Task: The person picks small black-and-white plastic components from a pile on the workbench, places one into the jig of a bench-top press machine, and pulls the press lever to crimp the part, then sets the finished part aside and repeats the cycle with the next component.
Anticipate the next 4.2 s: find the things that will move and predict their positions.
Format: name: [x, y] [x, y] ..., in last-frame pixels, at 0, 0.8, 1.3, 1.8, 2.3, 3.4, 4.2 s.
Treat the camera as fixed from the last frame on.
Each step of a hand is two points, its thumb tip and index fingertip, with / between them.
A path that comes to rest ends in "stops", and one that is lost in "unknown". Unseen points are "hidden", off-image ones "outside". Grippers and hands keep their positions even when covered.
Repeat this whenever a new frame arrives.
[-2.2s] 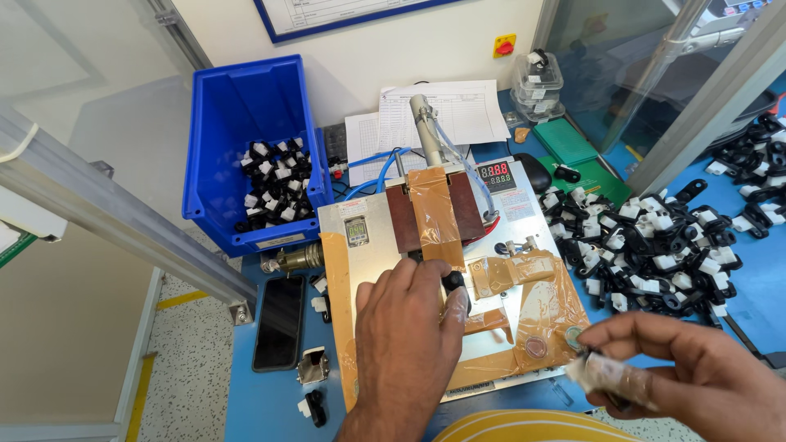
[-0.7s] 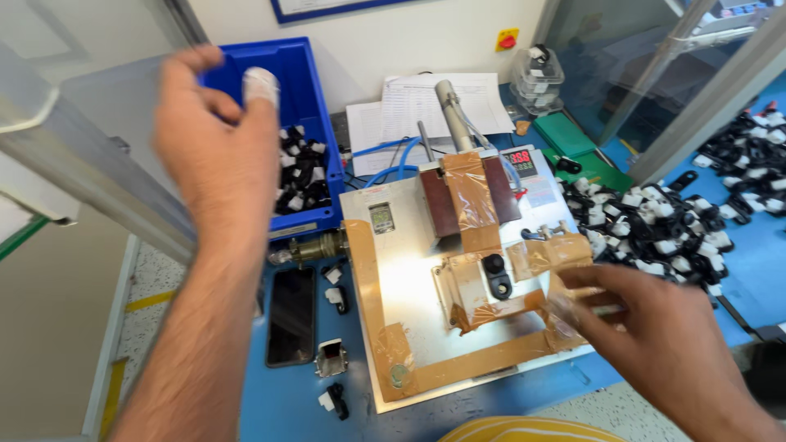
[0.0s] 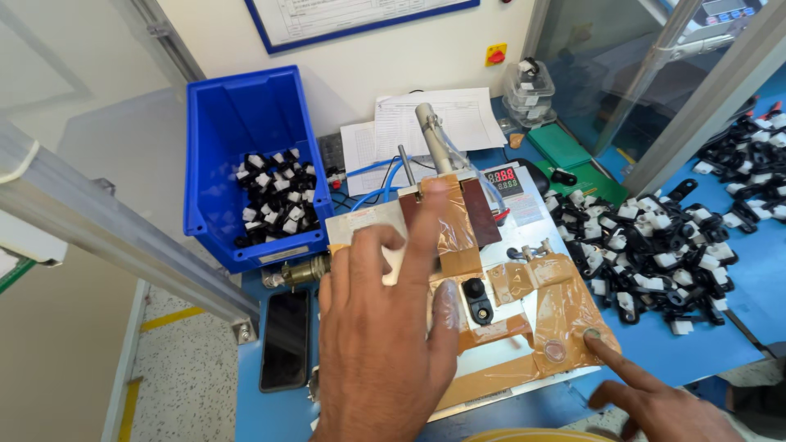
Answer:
black-and-white plastic component: hidden hidden hidden hidden hidden [631, 317] [616, 419]
left hand: [445, 297]/[427, 191] [475, 295]/[444, 268] [463, 301]/[412, 268] [461, 302]/[417, 266] [466, 299]/[427, 267] [465, 294]/[432, 259] [453, 320]/[429, 305]
right hand: [605, 428]/[597, 402] [630, 420]/[610, 406] [618, 367]/[617, 352] [617, 316]/[620, 303] [556, 226]/[556, 221] [633, 308]/[617, 296] [615, 415]/[605, 407]

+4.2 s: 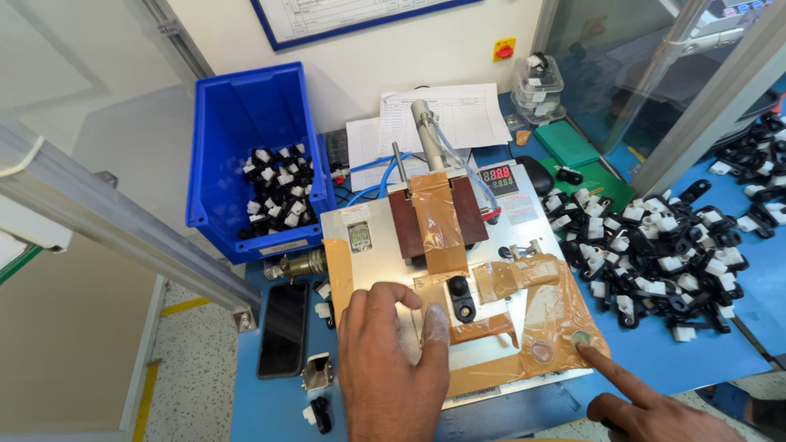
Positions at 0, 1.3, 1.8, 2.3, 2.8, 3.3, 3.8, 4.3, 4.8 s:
black-and-white plastic component: [461, 298] [367, 281] hidden hidden hidden hidden hidden hidden hidden
black-and-white plastic component: [612, 424] [469, 304] [461, 299] stops
left hand: [436, 317]/[413, 300] [362, 283]/[343, 265] [262, 166]/[222, 160] [386, 285]/[351, 259] [427, 285]/[404, 261] [459, 298]/[428, 275] [462, 292]/[420, 280] [454, 291]/[410, 284] [452, 291]/[413, 280]
right hand: [612, 420]/[602, 412] [479, 301]/[484, 284] [471, 299]/[485, 282] outside/[604, 412] [611, 414]/[593, 401] [608, 410]/[594, 403] [622, 424]/[606, 405] [616, 352]/[624, 335] [558, 186]/[558, 162]

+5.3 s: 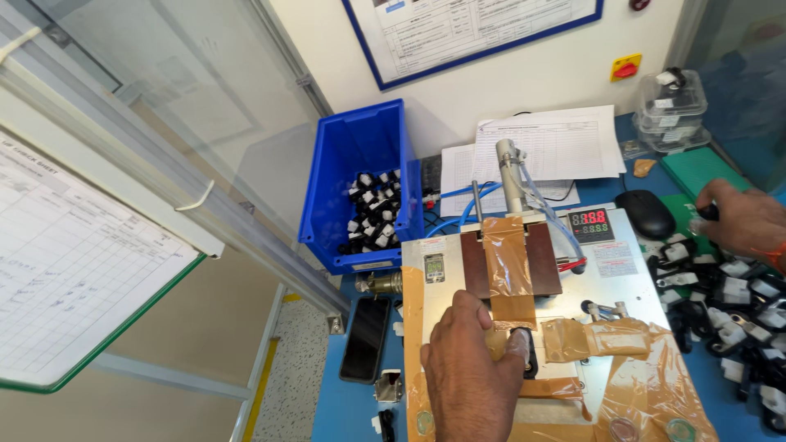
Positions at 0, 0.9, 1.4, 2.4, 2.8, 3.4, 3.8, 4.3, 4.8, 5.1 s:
black-and-white plastic component: [526, 351] [526, 351] [526, 351] [451, 366] [424, 371] hidden hidden hidden hidden hidden
black-and-white plastic component: [709, 211] outside outside [641, 431] [531, 353] stops
left hand: [521, 344]/[487, 322] [523, 358]/[491, 331] [512, 363]/[490, 333] [536, 337]/[531, 325] [421, 370]/[408, 350] [340, 207]/[316, 187] [477, 368]/[461, 323] [518, 367]/[498, 311] [530, 350]/[485, 325] [525, 346]/[483, 323]
right hand: [671, 223]/[696, 191] outside outside [669, 437]/[680, 416] [528, 345]/[547, 334] outside/[702, 415] outside outside outside outside

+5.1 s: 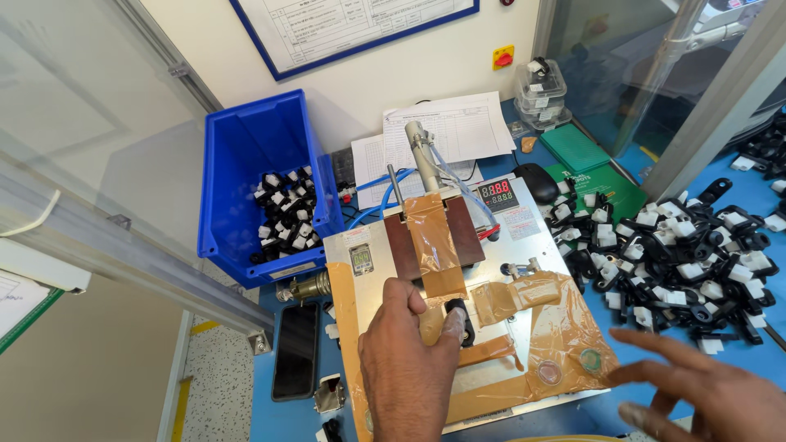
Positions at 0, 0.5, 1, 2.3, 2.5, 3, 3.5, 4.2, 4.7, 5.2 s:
black-and-white plastic component: [462, 322] [462, 322] [462, 322] [462, 322] [462, 322] [458, 308] [384, 264] [303, 216] hidden hidden
black-and-white plastic component: hidden hidden hidden [639, 440] [638, 438] [611, 424] [541, 361] [473, 319] stops
left hand: [459, 317]/[418, 303] [458, 312]/[410, 310] [455, 314]/[416, 304] [444, 336]/[407, 326] [445, 340]/[414, 323] [468, 325]/[452, 302] [458, 298]/[446, 284] [289, 214]/[287, 216] [380, 386]/[354, 377] [405, 409]/[375, 417]
right hand: [629, 412]/[624, 392] [648, 350]/[651, 338] [571, 267]/[577, 246] outside/[630, 428] [624, 438]/[624, 423] [635, 438]/[619, 413] [552, 355]/[562, 339] [460, 314]/[475, 296] outside/[579, 404] outside/[562, 364]

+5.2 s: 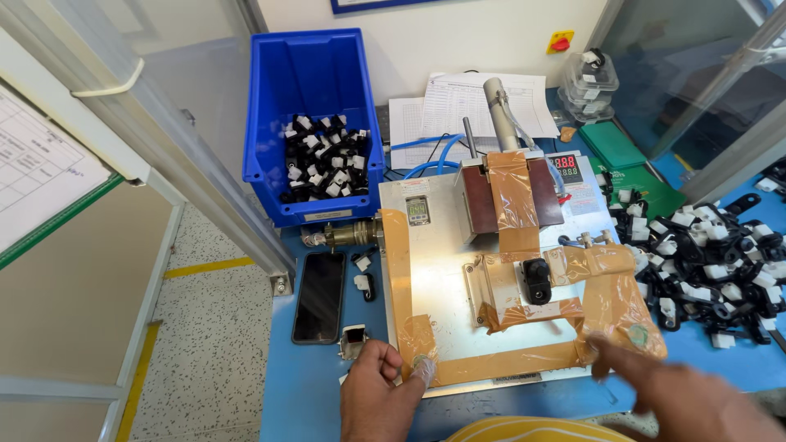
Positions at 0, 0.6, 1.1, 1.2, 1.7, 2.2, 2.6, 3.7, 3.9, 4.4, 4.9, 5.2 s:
left hand: [429, 366]/[398, 371] [428, 371]/[403, 366] [431, 375]/[405, 368] [430, 377]/[404, 369] [432, 381]/[403, 372] [430, 374]/[399, 368] [403, 349]/[366, 344] [415, 372]/[377, 366] [419, 365]/[378, 357] [447, 337]/[411, 326] [463, 335]/[427, 324] [477, 322]/[442, 316]
right hand: [605, 417]/[585, 342] [587, 318]/[608, 301] [548, 283]/[558, 266] [542, 283]/[554, 263] [545, 280]/[565, 270] [532, 280]/[554, 279] [530, 278]/[551, 277] [559, 343]/[528, 310] [542, 352]/[523, 314] [546, 364]/[531, 323] [651, 421]/[628, 401] [636, 410]/[622, 397]

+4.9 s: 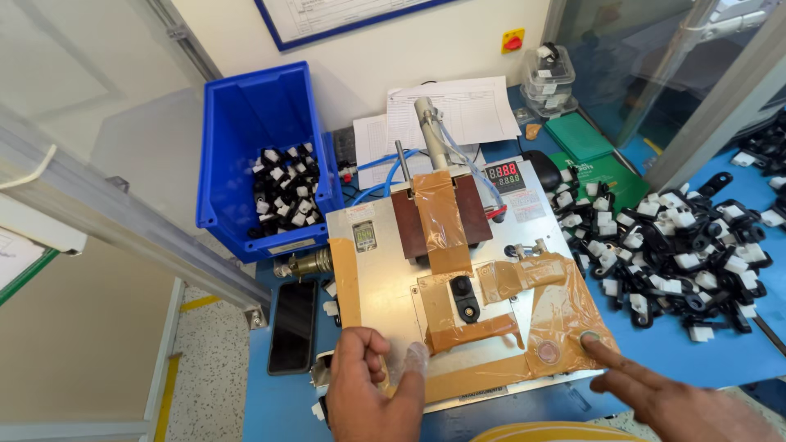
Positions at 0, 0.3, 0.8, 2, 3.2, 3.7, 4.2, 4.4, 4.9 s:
left hand: [419, 356]/[381, 348] [432, 342]/[394, 340] [427, 344]/[391, 331] [386, 397]/[352, 397] [373, 397]/[334, 396] [375, 401]/[335, 405] [374, 401]/[336, 400] [379, 403]/[338, 405] [386, 400]/[342, 399]
right hand: [639, 423]/[617, 403] [629, 410]/[616, 398] [624, 402]/[611, 391] [619, 416]/[599, 393] [607, 421]/[600, 391] [612, 423]/[608, 395] [625, 425]/[604, 402] [614, 429]/[595, 407] [506, 316]/[513, 295]

